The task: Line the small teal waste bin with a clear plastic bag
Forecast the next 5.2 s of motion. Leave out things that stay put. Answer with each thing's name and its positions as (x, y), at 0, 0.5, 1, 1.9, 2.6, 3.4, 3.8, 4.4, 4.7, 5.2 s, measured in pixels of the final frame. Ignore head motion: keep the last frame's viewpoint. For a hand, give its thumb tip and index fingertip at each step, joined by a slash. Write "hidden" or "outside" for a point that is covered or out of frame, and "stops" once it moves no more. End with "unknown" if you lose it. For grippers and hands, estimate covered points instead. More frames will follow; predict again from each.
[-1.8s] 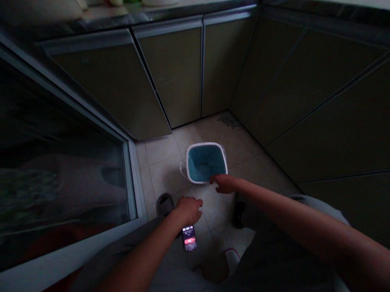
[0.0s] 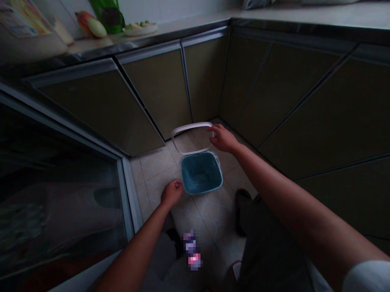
clear plastic bag: (200, 173) (200, 174) (201, 175) outside (234, 263) (207, 218) (207, 210) stops
left hand: (181, 185)/(182, 184) (177, 182)/(177, 184) (169, 178)/(171, 180) outside/(122, 259) (164, 238)/(170, 209) (178, 193)/(176, 195) (176, 190)/(176, 188) (182, 200)/(182, 190) (183, 206)/(181, 196) (194, 215)/(194, 200)
right hand: (211, 139)/(207, 130) (216, 162)/(217, 166) unknown

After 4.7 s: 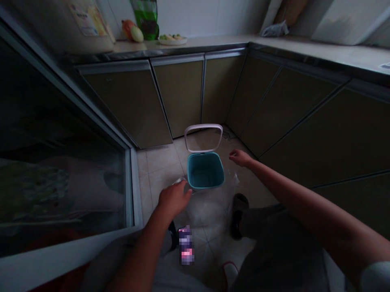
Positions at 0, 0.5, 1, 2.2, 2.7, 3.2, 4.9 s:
white hinged bin rim: (204, 138) (203, 139) (207, 167) (208, 170) (208, 170) (208, 170) hidden
left hand: (191, 190)/(189, 184) (200, 200)/(199, 189) (204, 204)/(202, 193) (188, 192)/(184, 195) (197, 187)/(188, 190) unknown
right hand: (229, 157)/(230, 155) (223, 137)/(221, 134) (229, 174)/(224, 169) (238, 184)/(239, 187) (223, 185)/(229, 189) (316, 170)/(272, 172) unknown

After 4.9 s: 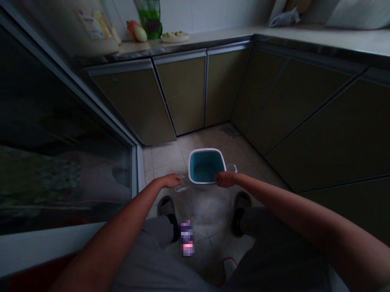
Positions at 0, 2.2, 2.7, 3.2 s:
clear plastic bag: (207, 200) (207, 206) (291, 2) (238, 271)
left hand: (183, 183)/(181, 186) (179, 183)/(170, 188) outside (212, 283)/(211, 262)

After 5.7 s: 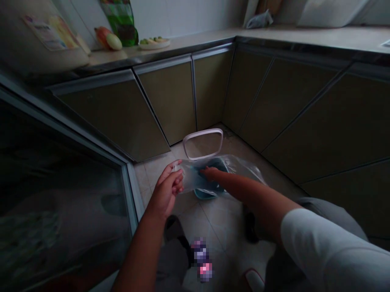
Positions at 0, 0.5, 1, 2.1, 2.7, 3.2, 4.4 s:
clear plastic bag: (216, 174) (208, 168) (210, 175) (211, 174) (210, 175) (210, 176) (212, 179)
left hand: (185, 170)/(183, 161) (190, 170)/(188, 167) (180, 174)/(185, 174) (187, 168)/(187, 170) (186, 165)/(188, 169) (186, 177)/(181, 177) (189, 200)/(189, 203)

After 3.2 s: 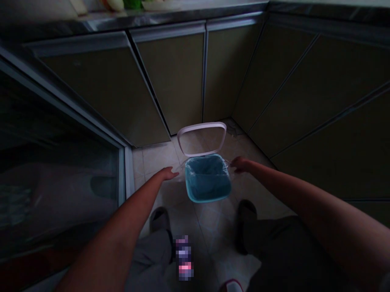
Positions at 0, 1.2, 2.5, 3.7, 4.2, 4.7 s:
left hand: (179, 171)/(175, 170) (177, 198)/(176, 200) (182, 184)/(180, 184) (177, 163)/(178, 166) (178, 160)/(179, 161) (180, 161)/(182, 162)
right hand: (230, 164)/(232, 162) (239, 193)/(234, 192) (233, 182)/(231, 181) (223, 155)/(223, 159) stops

